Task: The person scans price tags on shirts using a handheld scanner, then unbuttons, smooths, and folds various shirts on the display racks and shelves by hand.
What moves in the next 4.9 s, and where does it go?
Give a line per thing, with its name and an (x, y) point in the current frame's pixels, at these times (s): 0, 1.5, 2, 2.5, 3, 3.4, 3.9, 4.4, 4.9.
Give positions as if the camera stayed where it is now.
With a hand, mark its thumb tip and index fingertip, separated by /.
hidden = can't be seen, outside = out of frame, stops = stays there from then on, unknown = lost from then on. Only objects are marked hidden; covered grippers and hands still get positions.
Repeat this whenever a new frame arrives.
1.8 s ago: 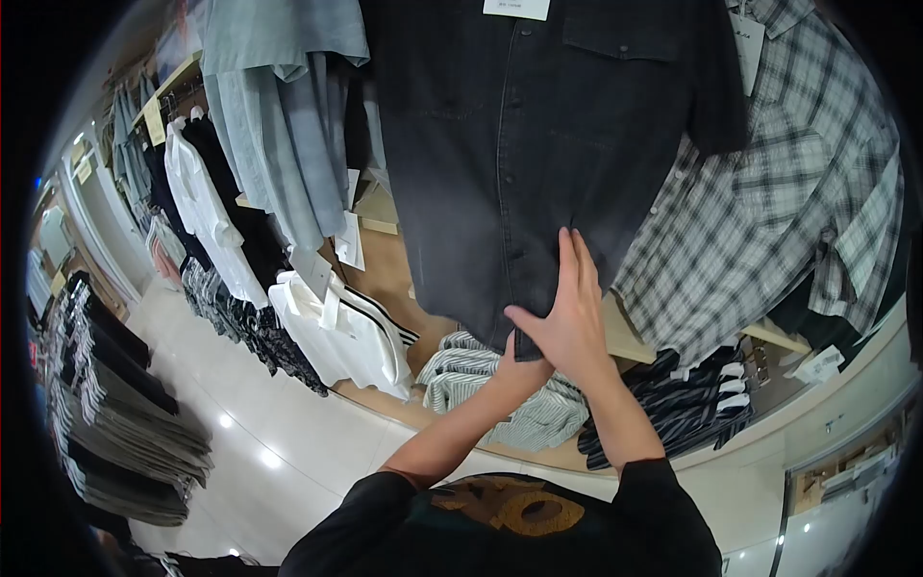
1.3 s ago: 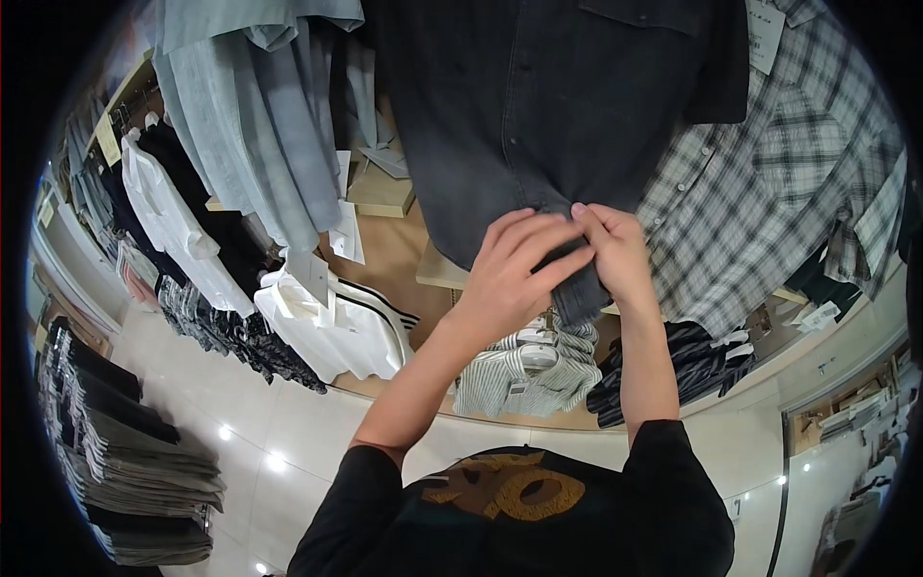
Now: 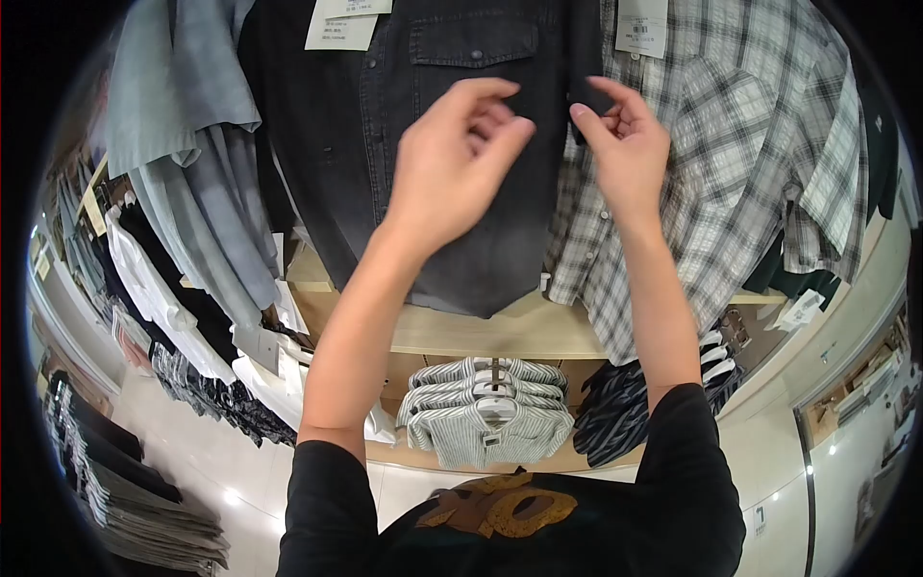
dark gray short-sleeve shirt: (425, 130) (416, 132) (415, 134) (432, 107) (422, 120) (433, 118) (371, 123) (332, 138) (307, 144)
left hand: (523, 129)/(508, 92) (479, 76)/(488, 53) (463, 59)/(478, 10) (439, 17)/(439, 11) (379, 23)/(381, 9) (320, 100)/(286, 112) (294, 130)/(278, 112) (335, 147)/(306, 101) (254, 105)/(250, 98)
right hand: (577, 108)/(589, 85) (600, 66)/(607, 74) (562, 56)/(579, 43) (505, 31)/(495, 18) (532, 8)/(561, 13) (617, 29)/(611, 19) (315, 143)/(319, 96) (254, 118)/(261, 90) (258, 87)/(278, 77)

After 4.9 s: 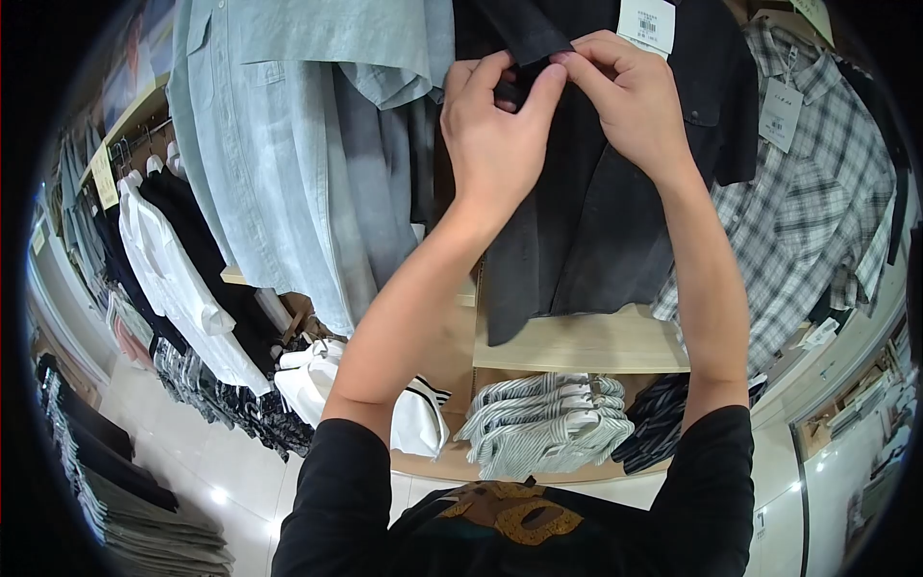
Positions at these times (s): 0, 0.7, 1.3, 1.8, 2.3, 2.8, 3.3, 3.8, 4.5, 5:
dark gray short-sleeve shirt: (591, 151) (576, 154) (580, 155) (580, 157) (585, 163) (593, 215) (645, 200) (615, 184) (439, 190) (439, 190)
light blue short-sleeve shirt: (260, 130) (260, 130) (260, 130) (260, 130) (260, 130) (260, 130) (260, 130) (260, 130) (264, 189) (248, 247)
left hand: (552, 77)/(518, 61) (532, 30)/(524, 28) (537, 21)/(541, 50) (461, 4)/(455, 30) (527, 247)/(460, 206) (502, 263)/(520, 263) (596, 347)/(592, 342) (551, 400)/(551, 401) (336, 471)/(343, 461) (343, 394)/(351, 376)
right hand: (563, 59)/(565, 58) (557, 35)/outside (559, 30)/(533, 4) (570, 52)/(573, 56) (685, 225)/(701, 218) (693, 266)/(687, 248) (617, 355)/(611, 351) (625, 359)/(615, 353) (360, 318)/(362, 322) (341, 349)/(336, 345)

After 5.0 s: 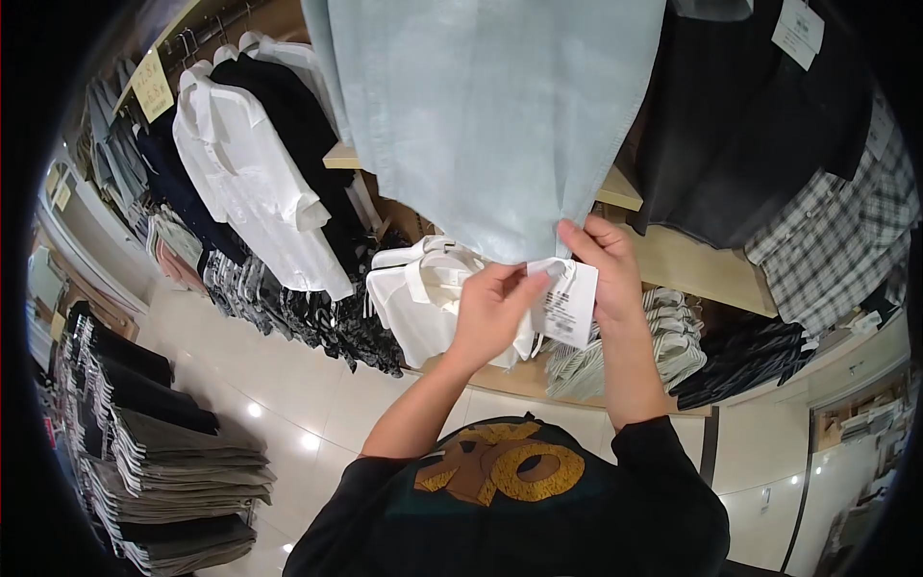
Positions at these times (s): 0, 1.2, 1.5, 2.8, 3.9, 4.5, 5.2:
light blue short-sleeve shirt: (483, 94) (473, 61) (511, 52) (477, 50) (339, 25) (223, 59) (158, 108)
left hand: (547, 284)/(546, 264) (492, 236)/(505, 225) (448, 152)/(422, 129) (294, 164)/(297, 141) (429, 208)/(430, 181) (378, 124)/(390, 145) (294, 221)/(288, 209)
right hand: (561, 231)/(548, 227) (560, 257)/(562, 270) (616, 264)/(605, 268) (673, 132)/(651, 133) (476, 140)/(484, 139) (475, 136)/(503, 127) (372, 237)/(380, 225)

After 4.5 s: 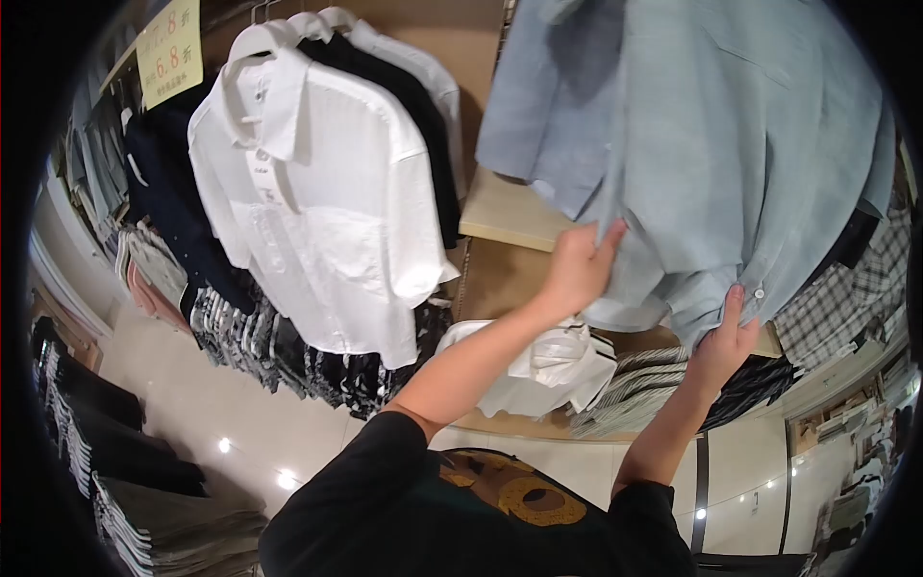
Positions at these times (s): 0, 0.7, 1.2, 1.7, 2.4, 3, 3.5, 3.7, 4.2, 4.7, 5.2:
light blue short-sleeve shirt: (736, 144) (630, 111) stops
white short-sleeve button shirt: (317, 202) (317, 206) (333, 241) (348, 252) (307, 238) (268, 237) (280, 231) (292, 218) (293, 204) (284, 194) (243, 191)
left hand: (620, 225)/(610, 244) (422, 301)/(421, 286) (451, 383)/(473, 377) (438, 363)/(448, 351) (323, 250)/(320, 222) (273, 292)/(262, 289) (261, 149)/(252, 118) (241, 133)/(246, 126) (223, 153)/(225, 142) (225, 116)/(222, 109) (166, 160)/(167, 149)
right hand: (745, 290)/(739, 274) (533, 328)/(539, 314) (461, 371)/(456, 343) (507, 352)/(503, 351) (483, 386)/(470, 371) (284, 295)/(286, 287) (294, 272)/(299, 267) (292, 218)/(294, 179) (286, 133)/(298, 131) (223, 147)/(211, 120) (227, 132)/(231, 134)

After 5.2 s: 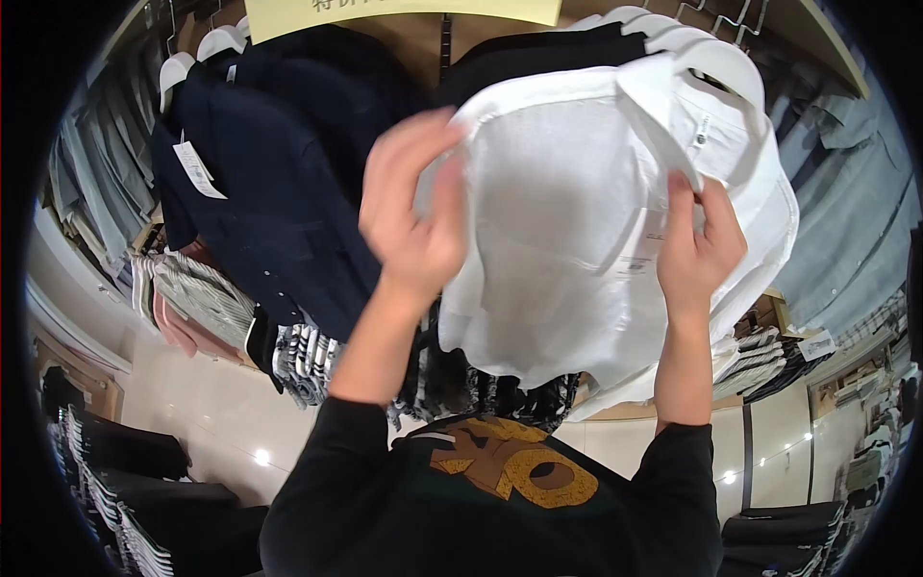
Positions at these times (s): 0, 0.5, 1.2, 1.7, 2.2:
white short-sleeve button shirt: (606, 245) (585, 242) (554, 253) (568, 254) (577, 249)
left hand: (444, 156)/(456, 131) (420, 303)/(429, 290) (425, 342)/(392, 274) (400, 308)/(412, 304) (386, 301)/(402, 308)
right hand: (675, 176)/(678, 181) (437, 362)/(449, 331) (442, 339)/(431, 319) (453, 294)/(446, 303) (478, 296)/(474, 312)

